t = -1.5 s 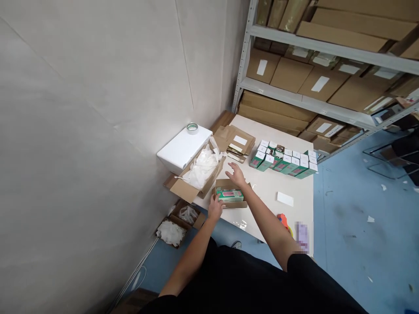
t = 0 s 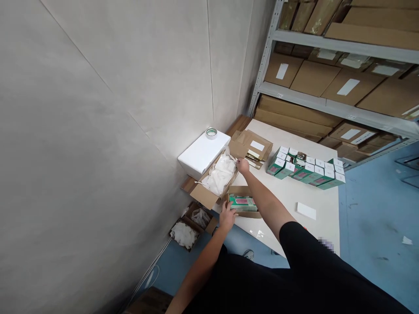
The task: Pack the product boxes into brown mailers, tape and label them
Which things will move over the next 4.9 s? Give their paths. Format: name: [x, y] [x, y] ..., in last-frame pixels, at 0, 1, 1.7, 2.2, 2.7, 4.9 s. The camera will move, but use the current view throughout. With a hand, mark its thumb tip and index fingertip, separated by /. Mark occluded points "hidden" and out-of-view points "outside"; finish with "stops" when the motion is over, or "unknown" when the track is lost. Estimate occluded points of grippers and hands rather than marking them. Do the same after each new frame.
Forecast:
small brown cardboard mailer box: [243, 202] [259, 202] [257, 199] [267, 201] [269, 207] [270, 205]
white packing paper sheet: [228, 165] [260, 169] [289, 162] [326, 189] [285, 200] [270, 203]
left hand: [236, 214]/[237, 214] [249, 210]/[249, 210] [248, 210]/[248, 210] [257, 209]/[256, 209] [256, 211]/[259, 205] unknown
right hand: [239, 164]/[236, 164] [284, 174]/[284, 176] [322, 172]/[321, 175] [356, 209]/[359, 212] [294, 202]/[292, 201] [273, 211]/[272, 202]

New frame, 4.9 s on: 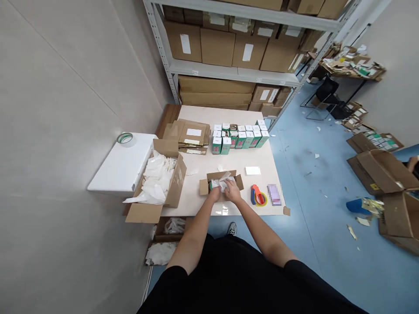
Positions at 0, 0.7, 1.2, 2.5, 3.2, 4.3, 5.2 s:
right hand: [225, 189]/[222, 182] [230, 184]/[229, 177] [233, 192]/[233, 183] [234, 187]/[238, 180] [233, 187]/[237, 180] [255, 186]/[256, 179] [252, 193]/[253, 188]

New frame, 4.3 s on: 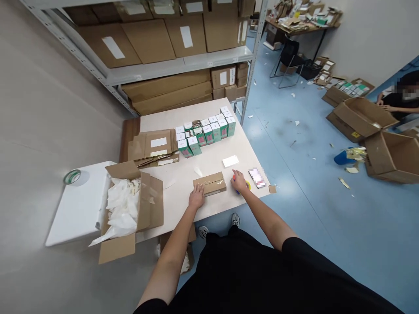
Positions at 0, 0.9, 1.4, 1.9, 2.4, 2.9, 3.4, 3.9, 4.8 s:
orange and blue tape dispenser: [241, 183] [240, 181] [213, 174] [216, 181] [215, 185] [215, 185] [213, 182] [215, 183] [211, 183]
left hand: [202, 195]/[202, 185] [203, 200]/[203, 185] [206, 198]/[206, 184] [199, 179]/[202, 176] [211, 183]/[210, 186] [209, 182]/[211, 184] [203, 176]/[205, 178] [189, 175]/[189, 178] [190, 189]/[191, 190]
right hand: [232, 179]/[232, 170] [234, 186]/[235, 179] [209, 182]/[210, 175] [212, 192]/[213, 186] [217, 195]/[216, 190] [218, 195]/[214, 189] [218, 191]/[214, 185] [215, 186]/[215, 184] [207, 184]/[216, 181]

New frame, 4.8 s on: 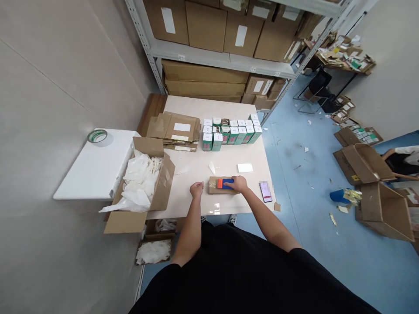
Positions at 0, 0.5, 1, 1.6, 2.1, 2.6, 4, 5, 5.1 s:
small brown cardboard mailer box: [221, 186] [221, 186] [222, 186] [225, 185] [226, 184] [216, 183] [233, 182] [210, 181] [210, 182]
orange and blue tape dispenser: [225, 183] [224, 182] [226, 184] [247, 183] [256, 185] [234, 182] [262, 186] [215, 179] [213, 180]
left hand: [203, 182]/[203, 184] [207, 186]/[204, 184] [212, 182]/[213, 184] [215, 182]/[216, 184] [216, 181]/[217, 184] [200, 179]/[201, 183] [229, 176]/[228, 177] [196, 176]/[194, 176] [198, 176]/[195, 175]
right hand: [224, 183]/[232, 183] [223, 183]/[231, 182] [225, 183]/[231, 182] [245, 183]/[251, 182] [256, 185]/[262, 185] [235, 181]/[242, 183] [261, 185]/[268, 188] [215, 179]/[221, 179] [213, 179]/[219, 178]

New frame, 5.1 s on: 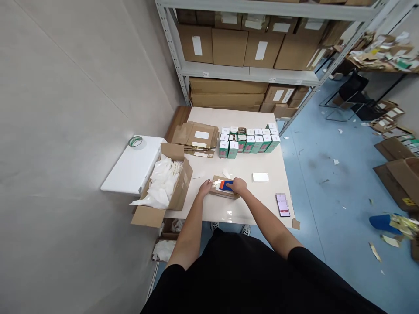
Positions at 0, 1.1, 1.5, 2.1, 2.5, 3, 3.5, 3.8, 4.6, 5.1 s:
small brown cardboard mailer box: [224, 188] [242, 193] [242, 193] [233, 189] [227, 187] [233, 186] [231, 187] [230, 186] [232, 186] [237, 177]
orange and blue tape dispenser: [227, 186] [280, 198] [276, 199] [232, 185] [237, 183] [266, 188] [253, 187] [257, 191] [262, 196] [262, 196]
left hand: [212, 181]/[210, 180] [237, 186]/[232, 183] [236, 186]/[231, 183] unknown
right hand: [226, 185]/[233, 185] [279, 198]/[286, 198] [277, 199]/[283, 199] [233, 184]/[240, 184] [237, 183]/[243, 181] [266, 188]/[273, 188] [256, 188]/[261, 188] [260, 192]/[263, 194] [245, 186]/[243, 183] [242, 187]/[244, 182]

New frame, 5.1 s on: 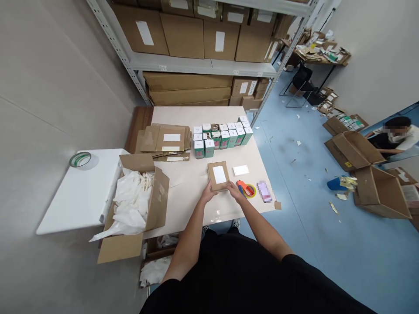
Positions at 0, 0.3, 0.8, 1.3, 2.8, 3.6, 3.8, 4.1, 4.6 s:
white label sheet: [240, 170] [240, 170] [239, 170] [236, 172] [228, 168] [224, 159] [229, 158] stops
left hand: [220, 191]/[213, 177] [213, 183]/[212, 175] [232, 168]/[233, 163] [238, 169]/[231, 165] [232, 160]/[231, 162] [237, 164]/[233, 163] [241, 162]/[237, 161] stops
right hand: [226, 185]/[227, 180] [225, 182]/[226, 174] [244, 169]/[243, 164] [245, 177]/[242, 173] [241, 167]/[241, 167] [251, 163]/[247, 160] [251, 164]/[247, 164] stops

